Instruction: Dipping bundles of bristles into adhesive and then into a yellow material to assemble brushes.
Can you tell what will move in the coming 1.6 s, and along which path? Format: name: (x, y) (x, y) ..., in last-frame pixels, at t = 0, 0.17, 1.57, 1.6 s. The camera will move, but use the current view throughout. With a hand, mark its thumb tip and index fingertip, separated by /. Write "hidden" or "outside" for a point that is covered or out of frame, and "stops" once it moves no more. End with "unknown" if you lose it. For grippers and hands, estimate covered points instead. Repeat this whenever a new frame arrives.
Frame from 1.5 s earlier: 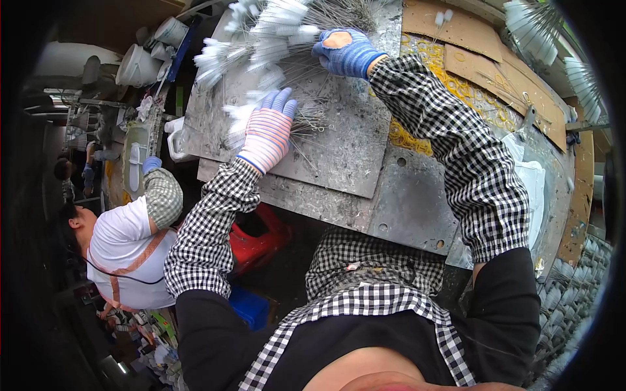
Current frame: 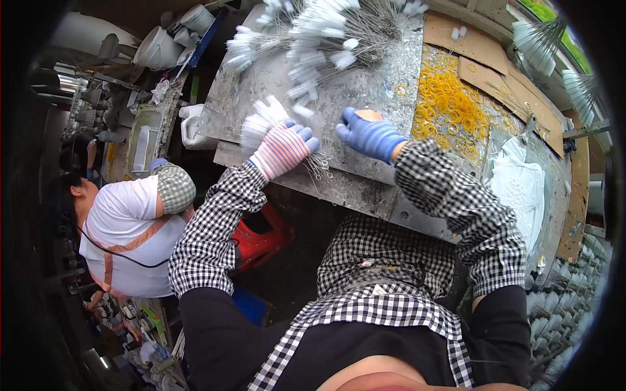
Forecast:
bundle of white wire-handled brushes: (284, 137) (293, 136) (437, 152) (441, 154)
left hand: (305, 149)/(309, 143) (317, 146)/(323, 138) (456, 172)/(458, 140) (459, 167)/(459, 136)
right hand: (340, 126)/(350, 122) (325, 134)/(338, 130) (483, 149)/(483, 132) (495, 149)/(496, 130)

